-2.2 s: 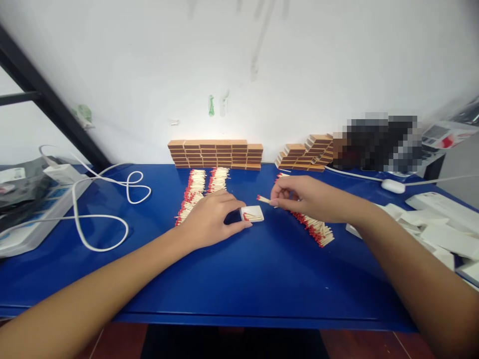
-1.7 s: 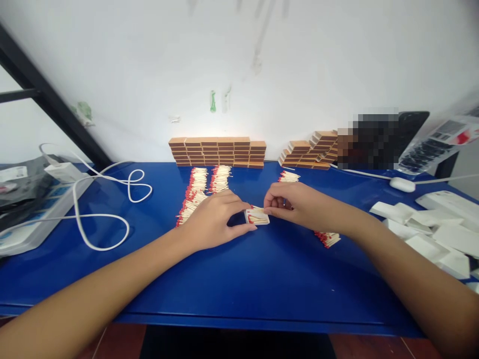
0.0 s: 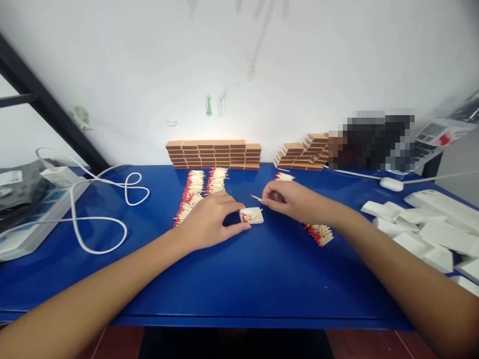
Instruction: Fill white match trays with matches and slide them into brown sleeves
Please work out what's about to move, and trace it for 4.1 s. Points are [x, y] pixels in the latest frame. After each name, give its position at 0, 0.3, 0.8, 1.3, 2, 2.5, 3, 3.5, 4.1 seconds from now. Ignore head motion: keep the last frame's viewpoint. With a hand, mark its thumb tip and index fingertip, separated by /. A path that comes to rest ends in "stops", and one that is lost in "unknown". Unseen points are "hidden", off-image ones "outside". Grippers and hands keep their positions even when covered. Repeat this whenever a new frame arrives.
red-tipped match: [257, 198] [258, 194] [261, 204] [262, 205] [257, 210] [256, 206] [252, 213] hidden hidden
red-tipped match: hidden hidden hidden hidden hidden hidden hidden [282, 186] [252, 207]
right hand: [261, 201]/[267, 204] [263, 198]/[267, 200] [268, 203]/[261, 200] [267, 203]/[272, 207] [259, 209]/[258, 210] [258, 204]/[260, 208] [255, 213]/[257, 216] [288, 189]/[293, 192] [258, 204]/[262, 207]

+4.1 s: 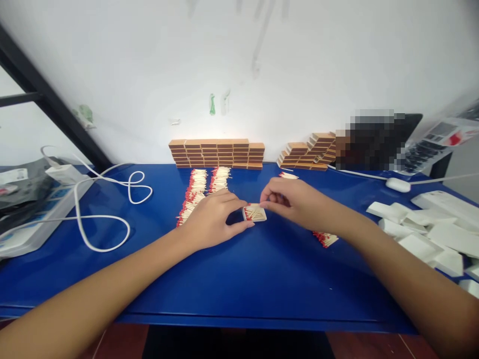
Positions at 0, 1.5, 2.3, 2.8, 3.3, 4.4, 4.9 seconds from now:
small bunch of red-tipped matches: hidden hidden [288, 191] [287, 193] [254, 211] hidden hidden
small bunch of red-tipped matches: hidden hidden hidden hidden hidden [284, 187] [275, 193]
right hand: [262, 204]/[266, 207] [281, 185]/[289, 189] [289, 196]/[297, 198] [289, 196]/[297, 199] [258, 211]/[263, 215] [286, 192]/[296, 195] [279, 191]/[281, 192]

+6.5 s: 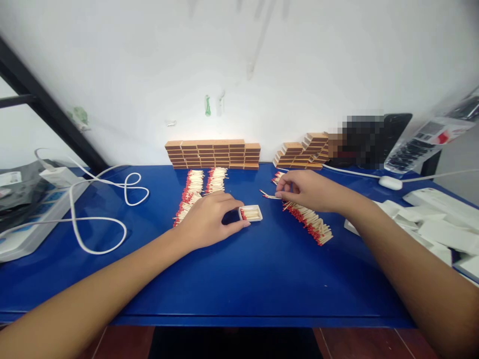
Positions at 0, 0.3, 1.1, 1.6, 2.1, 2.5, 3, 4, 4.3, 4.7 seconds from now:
small bunch of red-tipped matches: [269, 195] [268, 197] [251, 211] hidden hidden hidden hidden hidden hidden hidden
small bunch of red-tipped matches: hidden hidden hidden hidden [277, 183] [276, 185] [255, 199] hidden hidden hidden
small bunch of red-tipped matches: hidden hidden hidden hidden hidden hidden hidden [281, 179] [280, 181] [256, 189]
right hand: [278, 193]/[281, 194] [277, 197]/[278, 201] [258, 210]/[261, 213] [262, 191]/[273, 195] [279, 184]/[288, 190] [278, 186]/[285, 191] [261, 196]/[266, 200] [281, 183]/[289, 186] [279, 184]/[292, 189] [260, 191]/[267, 197]

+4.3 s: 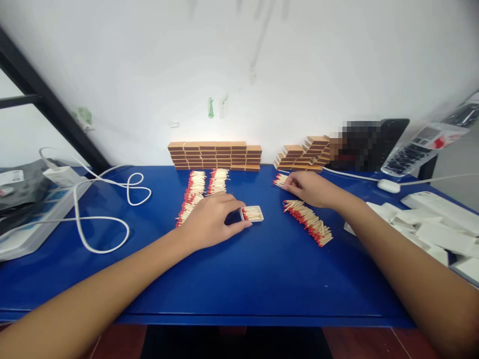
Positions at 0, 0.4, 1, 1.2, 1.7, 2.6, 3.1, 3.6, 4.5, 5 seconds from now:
small bunch of red-tipped matches: [281, 183] [258, 192] [250, 211] [250, 212] hidden hidden hidden hidden hidden hidden
small bunch of red-tipped matches: hidden hidden hidden hidden hidden [280, 184] [280, 187] [263, 197] [257, 202] [257, 203]
right hand: [280, 186]/[293, 191] [262, 194]/[268, 199] [256, 215]/[262, 219] [257, 214]/[261, 217] [295, 191]/[296, 190] [280, 185]/[286, 189] [277, 186]/[286, 191] [265, 194]/[270, 200] [260, 200]/[262, 205] [261, 200]/[262, 204]

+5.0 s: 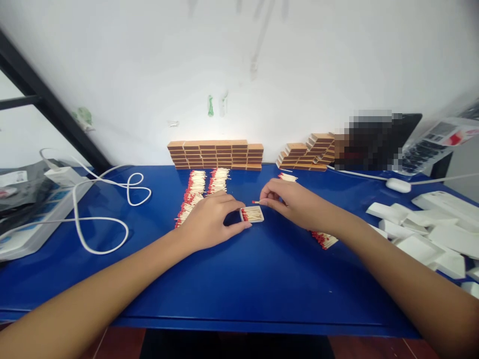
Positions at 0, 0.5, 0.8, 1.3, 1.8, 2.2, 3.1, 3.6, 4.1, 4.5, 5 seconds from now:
small bunch of red-tipped matches: [258, 202] [256, 201] [250, 211] hidden hidden hidden hidden hidden hidden hidden hidden
small bunch of red-tipped matches: hidden hidden hidden hidden [281, 186] [280, 186] [267, 192] [252, 211] hidden hidden hidden
red-tipped match: hidden hidden hidden hidden hidden hidden hidden [283, 186] [283, 186] [280, 186] [274, 189]
right hand: [262, 199]/[264, 204] [261, 200]/[261, 205] [255, 211]/[258, 217] [283, 182]/[284, 183] [286, 185]/[289, 189] [287, 187]/[289, 194] [271, 194]/[278, 199] [256, 209]/[260, 214] [287, 182]/[288, 185] [284, 187]/[286, 190] [276, 188]/[281, 193]

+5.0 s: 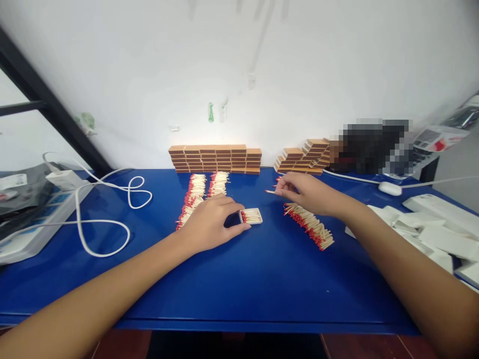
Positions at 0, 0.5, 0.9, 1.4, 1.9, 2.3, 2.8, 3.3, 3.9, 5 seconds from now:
red-tipped match: [272, 192] [252, 212] hidden hidden hidden hidden hidden hidden hidden hidden
red-tipped match: hidden hidden [280, 185] [284, 186] [284, 186] [270, 193] [250, 212] [252, 213] hidden hidden
right hand: [275, 191]/[279, 197] [259, 207]/[259, 212] [282, 187]/[282, 187] [286, 187]/[288, 188] [286, 187]/[288, 191] [272, 192]/[275, 197] [254, 210]/[254, 214] [259, 209]/[259, 214] [252, 214]/[256, 213] [253, 219]/[260, 223]

